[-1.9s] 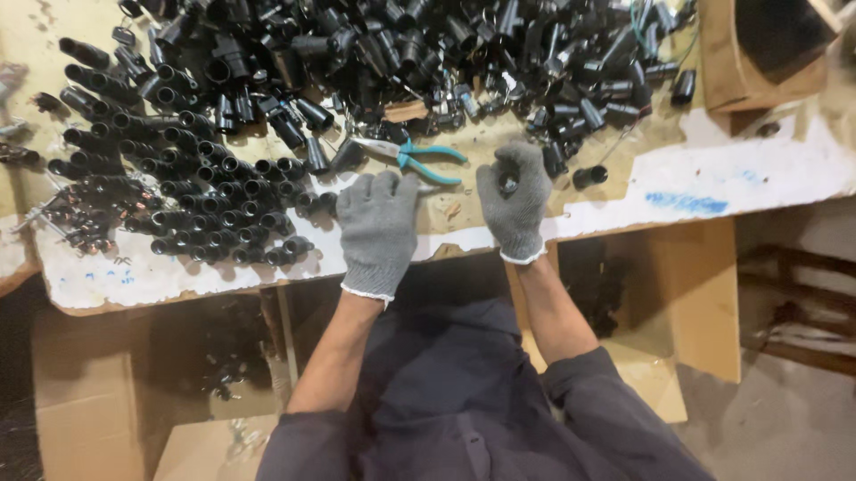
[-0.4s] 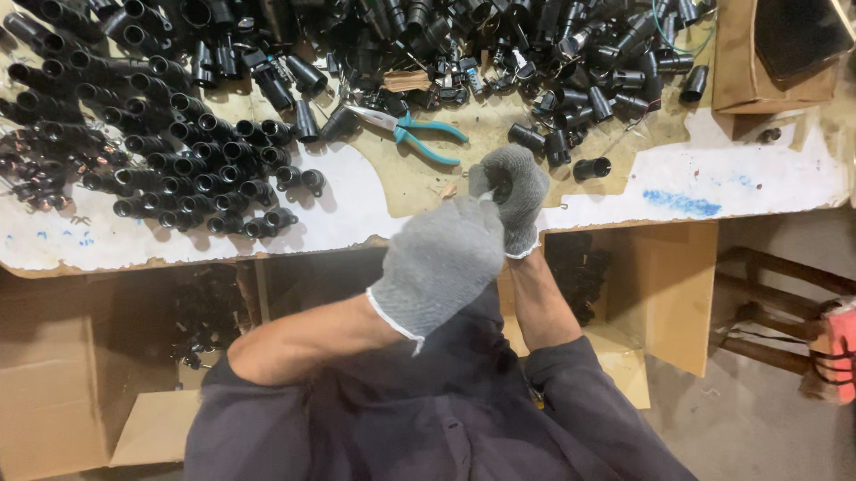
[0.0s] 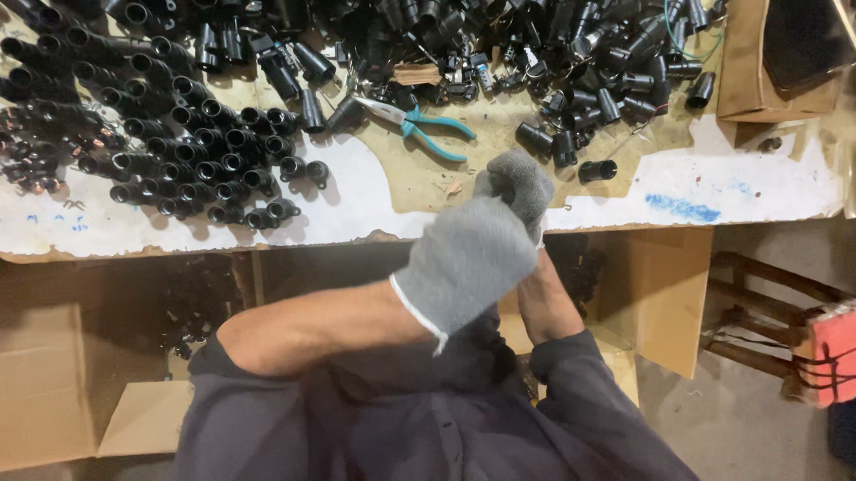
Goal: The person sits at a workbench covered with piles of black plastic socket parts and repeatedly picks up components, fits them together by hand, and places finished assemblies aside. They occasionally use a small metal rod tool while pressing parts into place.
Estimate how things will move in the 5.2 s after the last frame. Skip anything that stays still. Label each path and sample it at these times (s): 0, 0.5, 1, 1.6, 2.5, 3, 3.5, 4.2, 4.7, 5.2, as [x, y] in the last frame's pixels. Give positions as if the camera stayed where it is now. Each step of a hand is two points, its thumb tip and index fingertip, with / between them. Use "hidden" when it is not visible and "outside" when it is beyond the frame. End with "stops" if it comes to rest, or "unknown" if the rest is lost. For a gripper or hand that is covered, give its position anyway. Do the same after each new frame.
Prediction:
small metal rod tool: [491, 195] [487, 196] [483, 196] [493, 199] [490, 205] [489, 208] [484, 199] [463, 193] [421, 163] [417, 145]
black plastic socket: [506, 195] [506, 191] [507, 187] [511, 190] [499, 193] [492, 194] [508, 181] [552, 176] [504, 199] [470, 225]
left hand: [496, 245]/[496, 237] [501, 224]/[499, 218] [456, 235]/[467, 205] [477, 232]/[478, 213] [511, 212]/[508, 203] [483, 234]/[480, 217] [463, 238]/[464, 221] [440, 217]/[445, 203] [413, 187]/[406, 166] [405, 185]/[401, 154]
right hand: [474, 177]/[495, 165] [471, 170]/[492, 160] [481, 161]/[507, 153] [478, 168]/[510, 156] [495, 181]/[506, 164] [475, 160]/[491, 149] [474, 158]/[516, 136] [527, 141]/[561, 137] [468, 187]/[475, 176] [436, 224]/[451, 190]

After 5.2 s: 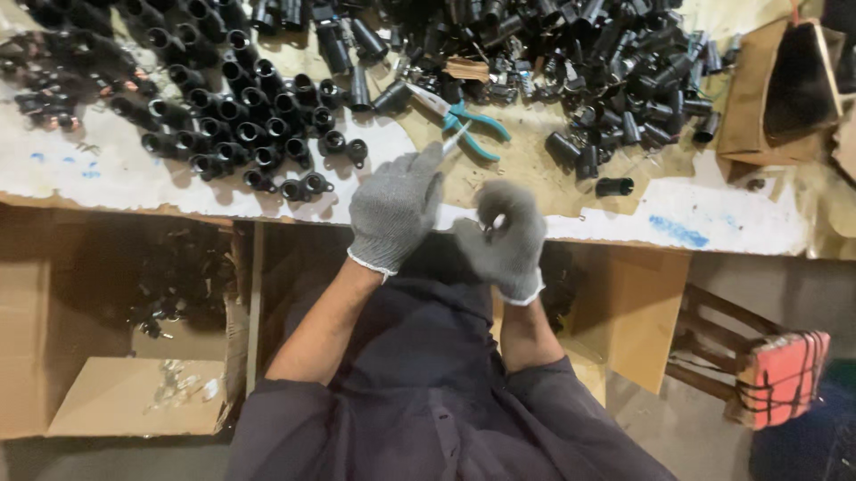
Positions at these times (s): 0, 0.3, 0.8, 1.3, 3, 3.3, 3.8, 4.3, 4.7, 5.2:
small metal rod tool: [453, 140] [457, 140] [458, 143] [448, 137] [449, 139] [449, 140] [450, 143] [448, 135] [447, 146] [496, 193]
black plastic socket: [495, 224] [520, 196] [543, 195] [514, 187] outside hidden hidden hidden hidden hidden
black plastic socket: [368, 40] [368, 40] [368, 40] [368, 40] [368, 40] [368, 40] [410, 53] [538, 127] [508, 176] [507, 183]
left hand: [435, 178]/[437, 147] [430, 174]/[443, 142] [434, 171]/[441, 146] [430, 167]/[428, 138] [427, 167]/[429, 145] [436, 163]/[430, 163] [434, 153]/[425, 161] [435, 167]/[432, 143] [431, 172]/[433, 145] [468, 224]/[484, 194]
right hand: [459, 220]/[482, 188] [504, 184]/[519, 164] [526, 180]/[543, 162] [494, 180]/[508, 159] outside [372, 72]/[390, 49] [424, 78]/[418, 42] [575, 126]/[544, 114] [479, 157]/[499, 164] [486, 158]/[504, 171]

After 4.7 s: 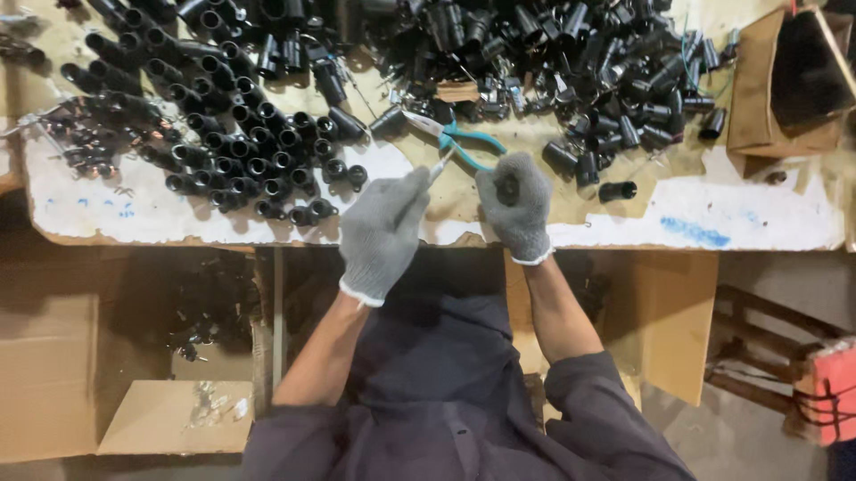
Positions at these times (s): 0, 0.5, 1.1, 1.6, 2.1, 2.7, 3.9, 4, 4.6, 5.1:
small metal rod tool: [440, 166] [492, 207] [495, 207] hidden hidden [502, 209] hidden hidden [497, 205] [505, 214]
black plastic socket: [508, 188] [508, 195] [511, 195] hidden hidden [523, 190] [504, 215] [508, 213] [510, 201] [522, 202]
left hand: [427, 191]/[427, 166] [467, 238]/[481, 208] [479, 235]/[480, 215] [498, 231]/[492, 225] [502, 232]/[506, 227] [476, 242]/[483, 218] [485, 191]/[485, 179] [483, 187]/[483, 174] [479, 234]/[478, 225] [483, 257]/[485, 231]
right hand: [479, 173]/[498, 178] [487, 173]/[505, 185] [482, 175]/[503, 188] [487, 180]/[504, 192] [481, 179]/[500, 191] [495, 163]/[519, 151] [497, 195]/[493, 178] [500, 193]/[498, 179] [477, 179]/[503, 183] [495, 174]/[504, 186]

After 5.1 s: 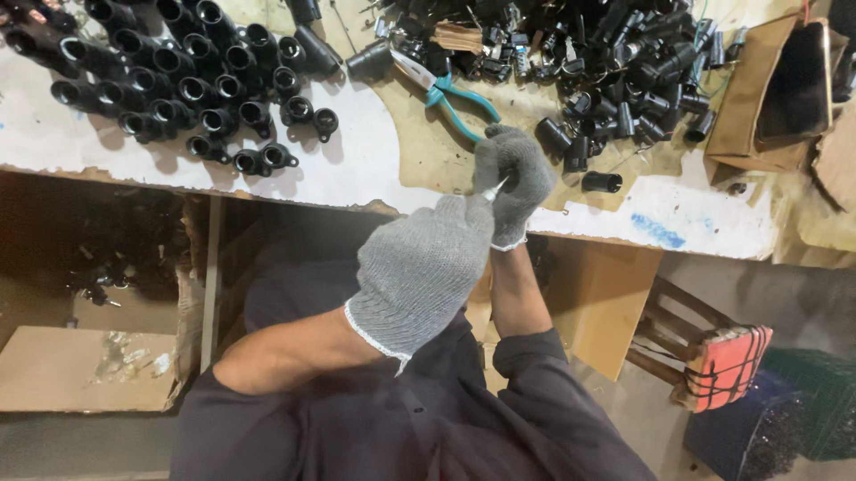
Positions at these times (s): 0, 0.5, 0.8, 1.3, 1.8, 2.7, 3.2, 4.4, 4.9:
small metal rod tool: [494, 191] [495, 188] [495, 186] [497, 196] [487, 203] [481, 199] [479, 197] hidden [440, 135]
black plastic socket: [508, 178] [512, 165] [506, 171] [505, 183] [501, 197] [492, 188] [487, 183] hidden [550, 189]
left hand: [462, 236]/[469, 207] [458, 237]/[473, 194] [454, 238]/[473, 192] [465, 236]/[469, 215] [467, 251]/[479, 215] [458, 215]/[458, 205] [484, 231]/[476, 226] [485, 226]/[486, 212] [430, 161]/[427, 143]
right hand: [484, 142]/[491, 156] [477, 137]/[505, 145] [468, 152]/[493, 158] [464, 146]/[487, 168] [465, 149]/[486, 172] [451, 155]/[472, 177] [456, 147]/[476, 170] [452, 172]/[479, 183] [537, 141]/[544, 164]

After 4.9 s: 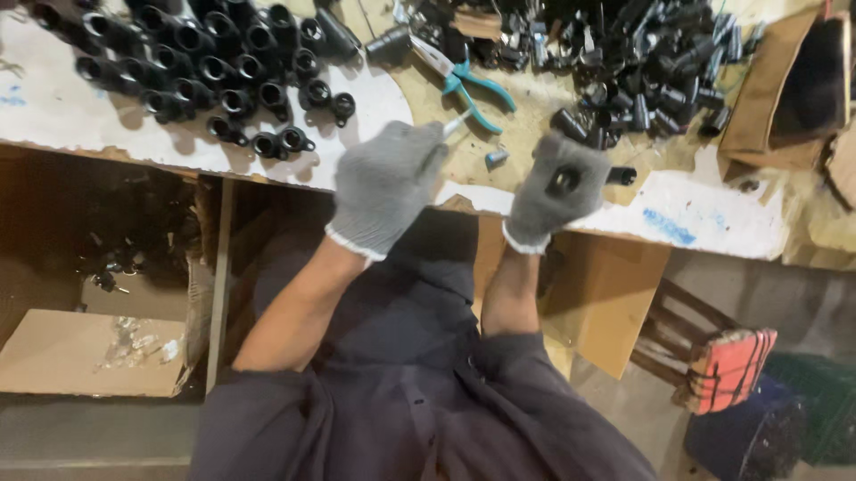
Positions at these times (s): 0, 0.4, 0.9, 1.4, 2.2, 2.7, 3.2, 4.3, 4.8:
small metal rod tool: [456, 123] [465, 113] [453, 109] [466, 108] [468, 105] [469, 111] hidden [462, 116] [456, 114]
black plastic socket: [564, 180] [513, 152] [490, 191] [453, 231] outside outside hidden hidden hidden
black plastic socket: [337, 35] [337, 35] [337, 35] [337, 35] [337, 35] [337, 35] [344, 18] [498, 100] outside
left hand: [445, 149]/[443, 131] [454, 137]/[452, 128] [459, 137]/[448, 121] [456, 134]/[455, 121] [455, 129]/[451, 114] [457, 137]/[455, 119] [458, 137]/[449, 130] [451, 142]/[451, 114] [446, 134]/[440, 123]
right hand: [553, 132]/[558, 155] [469, 133]/[512, 150] [466, 142]/[475, 134] [404, 207]/[418, 205] outside outside [337, 27]/[371, 21] [461, 119]/[506, 82] outside

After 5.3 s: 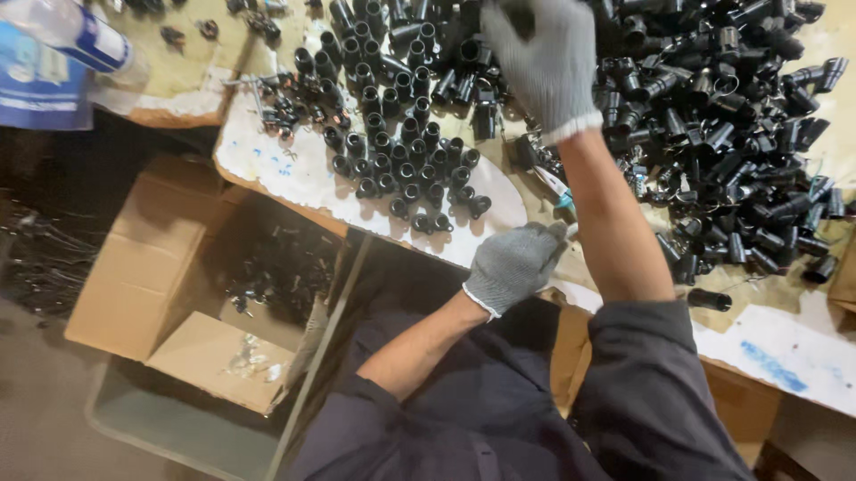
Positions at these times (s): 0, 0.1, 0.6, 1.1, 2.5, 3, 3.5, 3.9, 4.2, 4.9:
black plastic socket: [484, 120] [484, 120] [535, 115] [619, 286] hidden hidden hidden hidden hidden hidden
black plastic socket: hidden hidden hidden hidden hidden hidden hidden [640, 178] [624, 251] [607, 287]

